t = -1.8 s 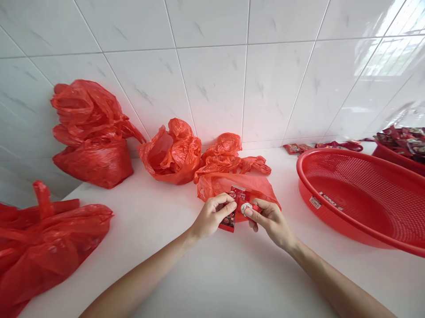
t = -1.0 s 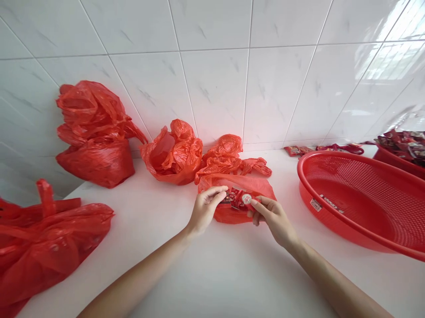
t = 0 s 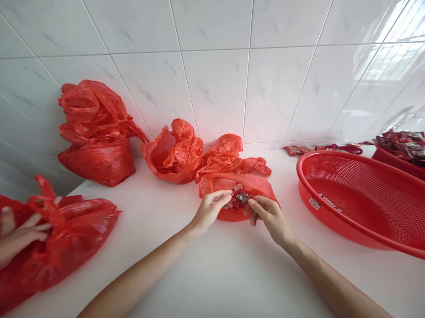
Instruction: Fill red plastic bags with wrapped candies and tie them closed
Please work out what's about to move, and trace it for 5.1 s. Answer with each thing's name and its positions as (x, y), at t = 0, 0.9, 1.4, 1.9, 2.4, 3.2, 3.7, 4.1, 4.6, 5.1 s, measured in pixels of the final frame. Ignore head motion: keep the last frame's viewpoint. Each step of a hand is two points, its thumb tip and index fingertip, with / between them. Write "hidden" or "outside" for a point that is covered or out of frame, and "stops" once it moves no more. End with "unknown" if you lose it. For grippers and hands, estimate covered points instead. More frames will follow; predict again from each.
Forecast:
red plastic bag with candies: (238, 195) (238, 199) (241, 191) (242, 196) (245, 215) (229, 190) (251, 186) (259, 185) (247, 182) (242, 187)
left hand: (233, 195)/(236, 194) (212, 200)/(214, 197) (204, 178)/(213, 177) (210, 149)/(214, 147) (240, 156)/(249, 153) (196, 139)/(195, 126) (215, 161)/(204, 119) (233, 187)/(240, 149) (222, 139)/(207, 159) (229, 141)/(201, 159)
right hand: (248, 199)/(248, 207) (264, 202)/(260, 192) (273, 178)/(274, 175) (284, 142)/(284, 142) (247, 177)/(246, 157) (260, 144)/(256, 157) (280, 132)/(284, 147) (286, 132)/(290, 145) (281, 135)/(286, 145) (269, 141)/(275, 153)

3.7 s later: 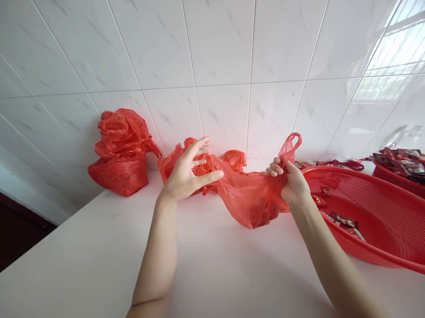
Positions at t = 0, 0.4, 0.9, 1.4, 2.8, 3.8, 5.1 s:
red plastic bag with candies: (252, 196) (258, 195) (248, 192) (243, 196) (247, 199) (249, 212) (242, 209)
left hand: (222, 174)/(214, 141) (237, 197)/(243, 164) (228, 156)/(215, 173) (233, 158)/(211, 173) (237, 162)/(235, 169) (241, 178)/(231, 182) (246, 174)/(243, 185)
right hand: (276, 151)/(280, 163) (282, 150)/(286, 161) (278, 153)/(283, 161) (268, 158)/(273, 168) (254, 166)/(257, 181) (249, 191)/(252, 192) (243, 187)/(239, 181)

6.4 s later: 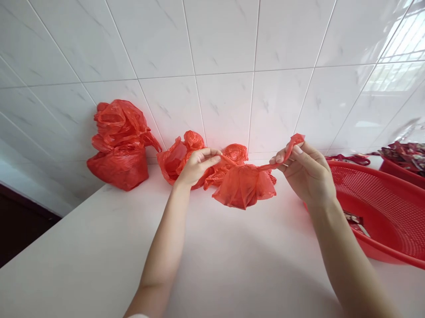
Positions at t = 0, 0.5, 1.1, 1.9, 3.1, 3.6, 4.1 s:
red plastic bag with candies: (244, 185) (257, 208) (252, 206) (242, 198) (239, 202) (242, 208) (242, 212)
left hand: (225, 158)/(222, 158) (258, 184)/(254, 176) (250, 188)/(254, 190) (249, 166)/(249, 176) (251, 164)/(245, 179) (253, 168)/(236, 185) (258, 170)/(252, 180)
right hand: (291, 145)/(291, 157) (272, 151)/(273, 162) (265, 161)/(261, 159) (240, 185)/(240, 187) (245, 191)/(246, 190) (247, 186)/(245, 192) (245, 184)/(240, 183)

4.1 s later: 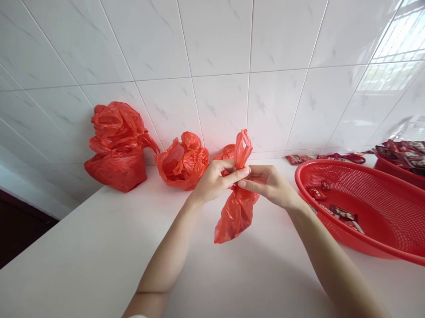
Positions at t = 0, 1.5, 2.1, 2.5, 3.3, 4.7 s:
red plastic bag with candies: (236, 210) (241, 199) (244, 206) (241, 200) (238, 212) (238, 210)
left hand: (251, 169)/(246, 179) (239, 169)/(240, 163) (234, 163)/(228, 143) (249, 169)/(244, 175) (238, 156)/(237, 170) (209, 153)/(208, 141)
right hand: (239, 183)/(235, 182) (244, 172)/(241, 175) (238, 182)/(248, 183) (236, 183)/(248, 184) (230, 200)/(245, 200) (229, 194)/(251, 196)

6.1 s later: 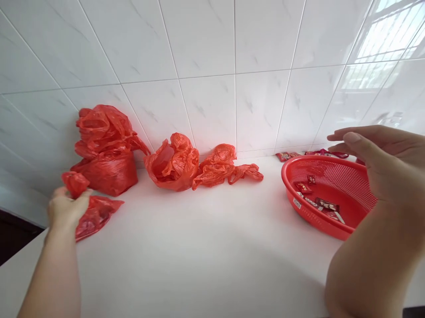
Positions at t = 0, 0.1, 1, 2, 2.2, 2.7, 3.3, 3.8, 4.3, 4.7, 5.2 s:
red plastic bag with candies: (100, 211) (94, 212) (87, 215) stops
empty red plastic bag: (244, 173) (244, 173) (253, 167) (242, 159) (241, 160) (230, 179) (233, 179) (232, 190) (233, 194) stops
right hand: (342, 137)/(336, 135) (346, 137)/(339, 135) (302, 156)/(295, 154) (277, 150)/(286, 160) (284, 151)/(289, 160) (242, 179)/(233, 185) (258, 203)/(248, 202) (246, 201)/(250, 204) (252, 204)/(248, 202) (252, 188)/(243, 192) (258, 200)/(250, 195)

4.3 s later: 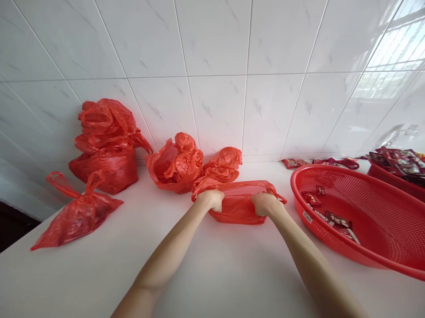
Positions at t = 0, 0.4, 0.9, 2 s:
left hand: (217, 215)/(220, 207) (234, 200)/(241, 203) (220, 211)/(231, 194) (222, 216)/(231, 198)
right hand: (258, 213)/(252, 210) (259, 196)/(249, 200) (263, 209)/(255, 202) (264, 207)/(252, 203)

